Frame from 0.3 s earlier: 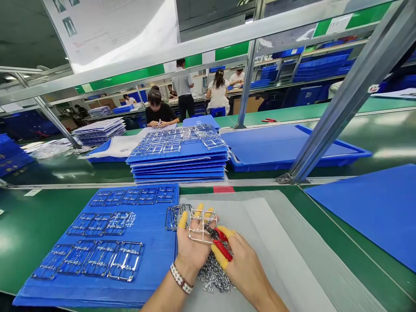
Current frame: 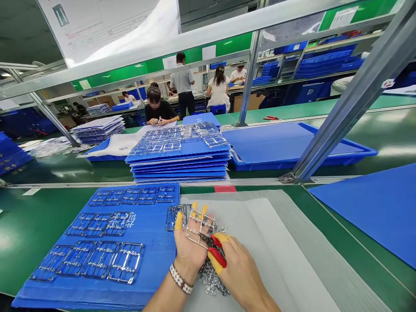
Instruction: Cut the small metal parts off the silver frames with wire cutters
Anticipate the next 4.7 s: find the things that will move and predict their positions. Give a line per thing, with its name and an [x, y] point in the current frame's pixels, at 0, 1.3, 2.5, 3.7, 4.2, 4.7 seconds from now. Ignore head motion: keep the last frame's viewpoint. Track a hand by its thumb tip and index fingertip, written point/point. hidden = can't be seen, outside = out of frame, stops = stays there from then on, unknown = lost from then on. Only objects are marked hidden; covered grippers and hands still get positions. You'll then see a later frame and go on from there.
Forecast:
red-handled wire cutters: [214, 248] [216, 246] [223, 236] [231, 245] [228, 245] [225, 244]
silver frame with small metal parts: [200, 229] [204, 234] stops
left hand: [181, 211]/[195, 203] [194, 215]/[204, 209] [197, 216]/[210, 214] stops
right hand: [216, 248]/[213, 236] [215, 246]/[215, 234] [226, 236]/[226, 231] [233, 245]/[233, 239] stops

